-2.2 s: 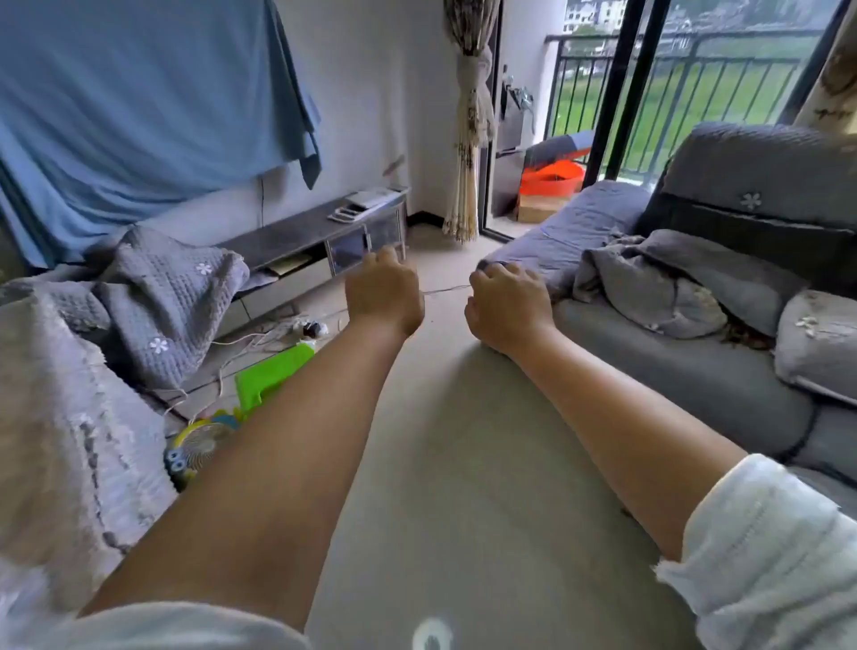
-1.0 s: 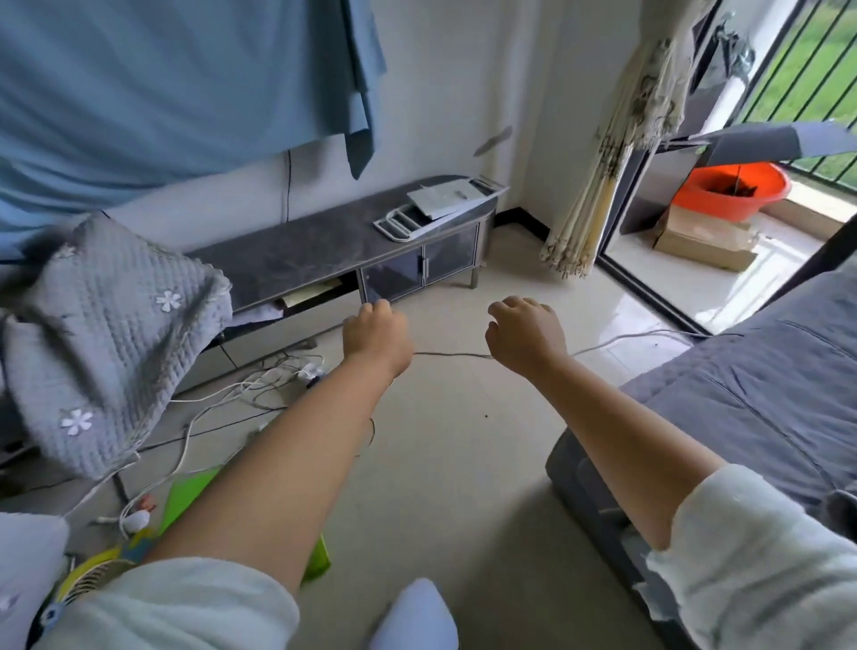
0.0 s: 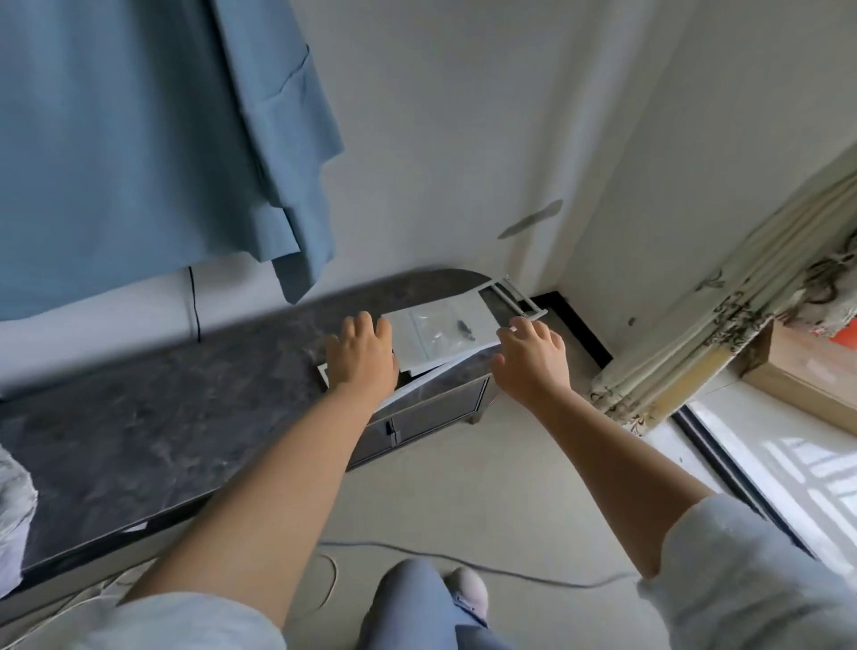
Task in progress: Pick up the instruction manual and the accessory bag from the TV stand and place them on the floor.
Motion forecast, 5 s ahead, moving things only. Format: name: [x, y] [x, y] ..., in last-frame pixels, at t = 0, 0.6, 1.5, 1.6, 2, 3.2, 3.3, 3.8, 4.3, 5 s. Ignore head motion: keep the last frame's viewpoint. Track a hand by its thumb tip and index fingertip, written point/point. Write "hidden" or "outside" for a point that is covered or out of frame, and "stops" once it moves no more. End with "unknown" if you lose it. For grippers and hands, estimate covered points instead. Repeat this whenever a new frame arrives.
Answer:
clear zip bag of screws: [442, 328] [442, 328] [420, 339] [416, 336] [412, 324] outside outside hidden hidden outside
white wooden board: [439, 334] [439, 334] [446, 337] [445, 338] [443, 328] outside outside hidden hidden outside
left hand: [387, 351]/[379, 326] [409, 303]/[400, 298] [388, 345]/[390, 351] [385, 342]/[384, 349] [383, 332]/[385, 339] outside outside unknown
right hand: [499, 350]/[499, 329] [476, 292]/[472, 288] [455, 321]/[445, 304] [453, 323]/[443, 304] [449, 309]/[447, 295] outside outside unknown

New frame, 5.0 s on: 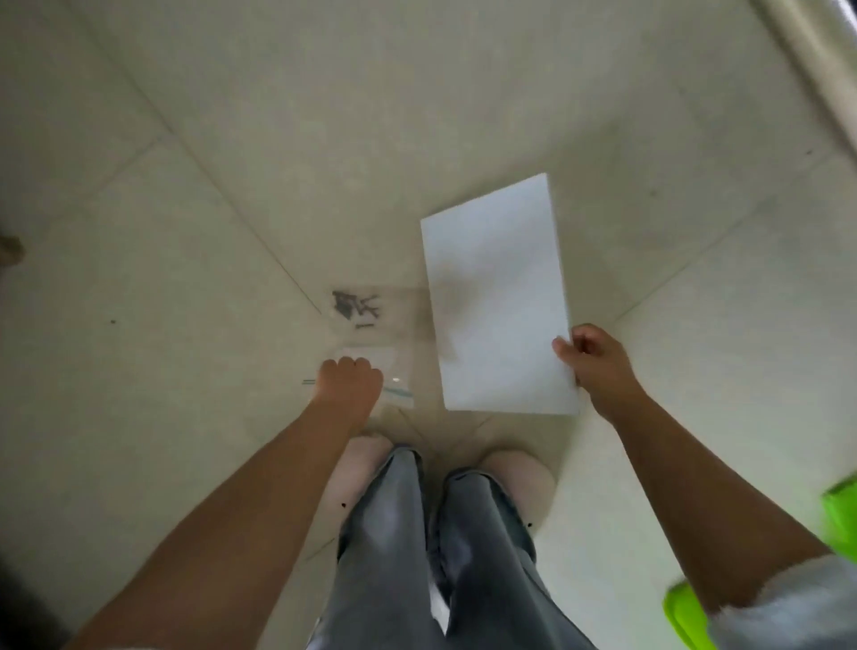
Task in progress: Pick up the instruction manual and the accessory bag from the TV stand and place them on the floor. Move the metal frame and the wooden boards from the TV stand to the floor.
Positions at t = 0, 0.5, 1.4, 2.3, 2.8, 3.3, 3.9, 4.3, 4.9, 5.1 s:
white wooden board: [499, 300] [491, 310] [497, 340] stops
left hand: [356, 391]/[367, 367] [389, 384]/[394, 365] unknown
right hand: [554, 344]/[571, 355] [549, 358]/[549, 349] unknown

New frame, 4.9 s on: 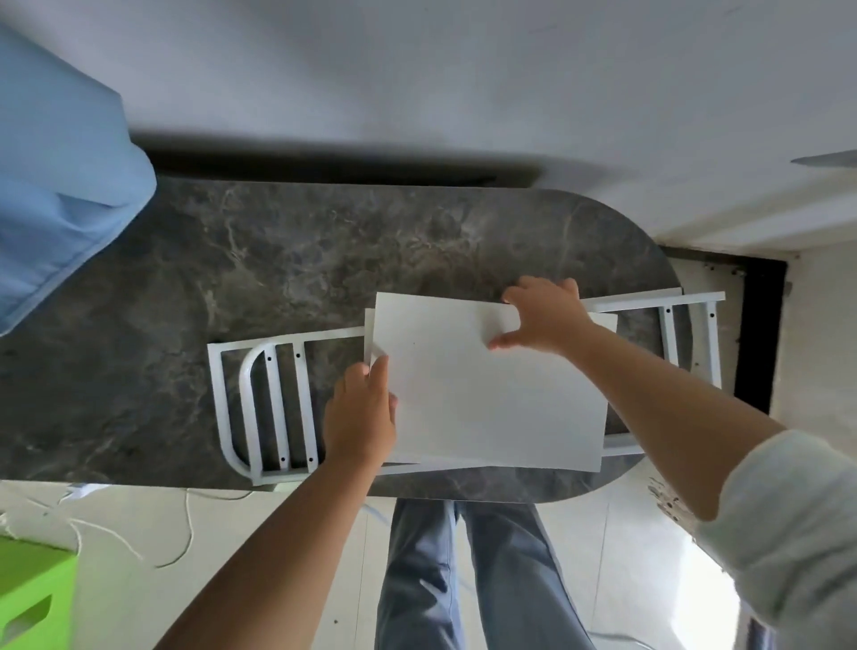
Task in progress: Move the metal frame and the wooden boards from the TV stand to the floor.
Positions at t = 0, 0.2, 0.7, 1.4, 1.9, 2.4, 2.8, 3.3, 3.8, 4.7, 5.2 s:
white wooden board: [489, 382] [497, 377] [612, 388] [500, 532] outside outside outside outside outside outside outside
white wooden board: [370, 335] [370, 335] [456, 387] [346, 538] outside outside outside outside outside outside outside
left hand: [391, 387]/[382, 347] [390, 374]/[385, 333] [445, 341]/[447, 301] [294, 533]/[285, 545] outside outside outside outside outside outside outside
right hand: [484, 340]/[503, 301] [497, 324]/[519, 295] [660, 404]/[697, 423] [517, 454]/[531, 463] outside outside outside outside outside outside outside

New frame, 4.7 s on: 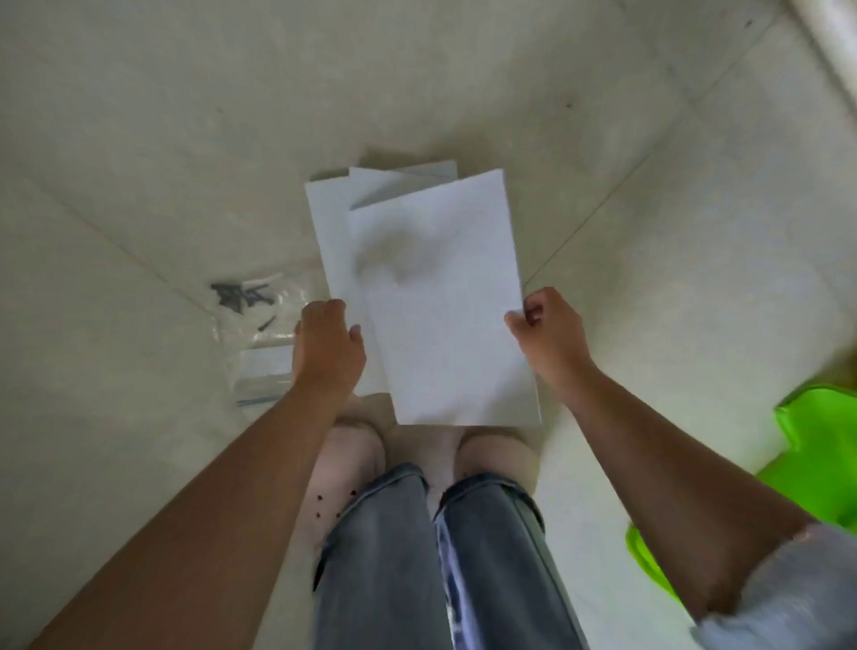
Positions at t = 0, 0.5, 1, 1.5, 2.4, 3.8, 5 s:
white wooden board: [368, 190] [437, 198] [437, 198] hidden hidden hidden hidden
left hand: [348, 323]/[335, 303] [446, 328]/[458, 284] unknown
right hand: [513, 312]/[518, 310] [542, 345]/[543, 299] unknown

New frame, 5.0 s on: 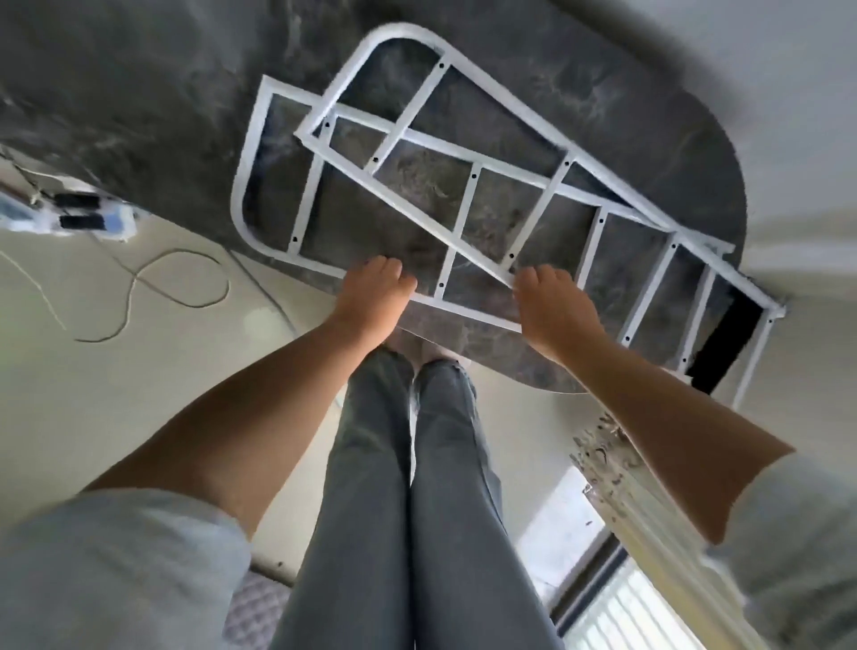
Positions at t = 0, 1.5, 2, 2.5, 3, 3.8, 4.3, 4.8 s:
white metal ladder frame: [536, 214] outside outside outside outside outside outside outside
white metal ladder frame: [462, 230] outside outside outside outside outside outside outside
left hand: [366, 334]/[382, 325] outside outside outside outside outside outside outside
right hand: [528, 300]/[523, 277] outside outside outside outside outside outside outside

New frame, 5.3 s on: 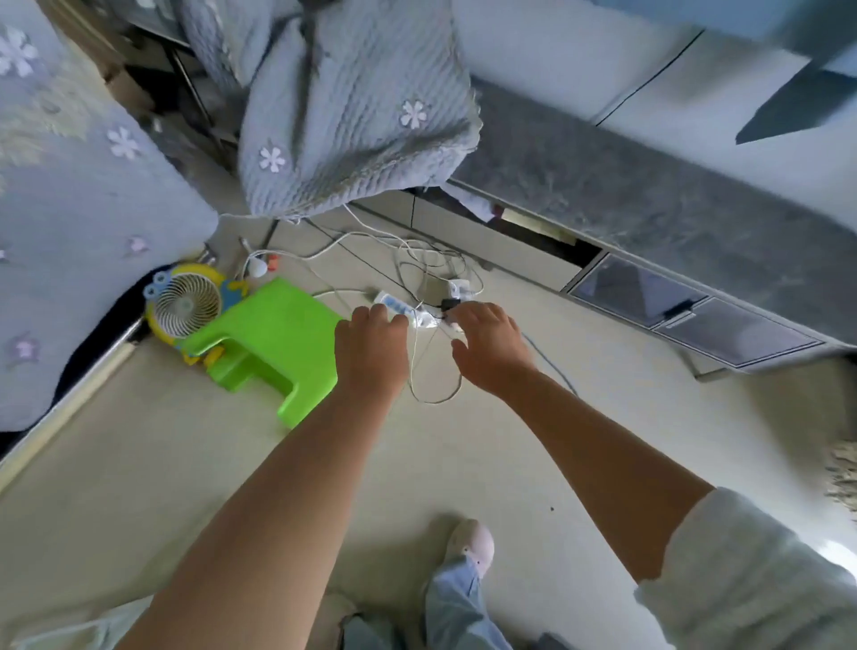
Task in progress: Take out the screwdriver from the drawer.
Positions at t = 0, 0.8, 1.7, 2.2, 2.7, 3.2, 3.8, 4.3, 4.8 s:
pair of small screwdrivers: hidden hidden hidden hidden [514, 252] [509, 266] [512, 265] [508, 281] [517, 247]
left hand: [390, 332]/[393, 318] [459, 173]/[461, 171] [480, 201]/[486, 184] [481, 202]/[485, 185] [482, 202]/[487, 177] [484, 196]/[489, 173] [484, 197]/[489, 173] [483, 199]/[488, 174] [474, 200]/[489, 175]
right hand: [456, 337]/[449, 308] [544, 209]/[547, 197] [503, 254]/[505, 247] [498, 271]/[499, 261] [489, 273]/[491, 280] [515, 276]/[520, 266] [503, 273]/[516, 267] [514, 294]/[514, 289] [523, 253]/[520, 253]

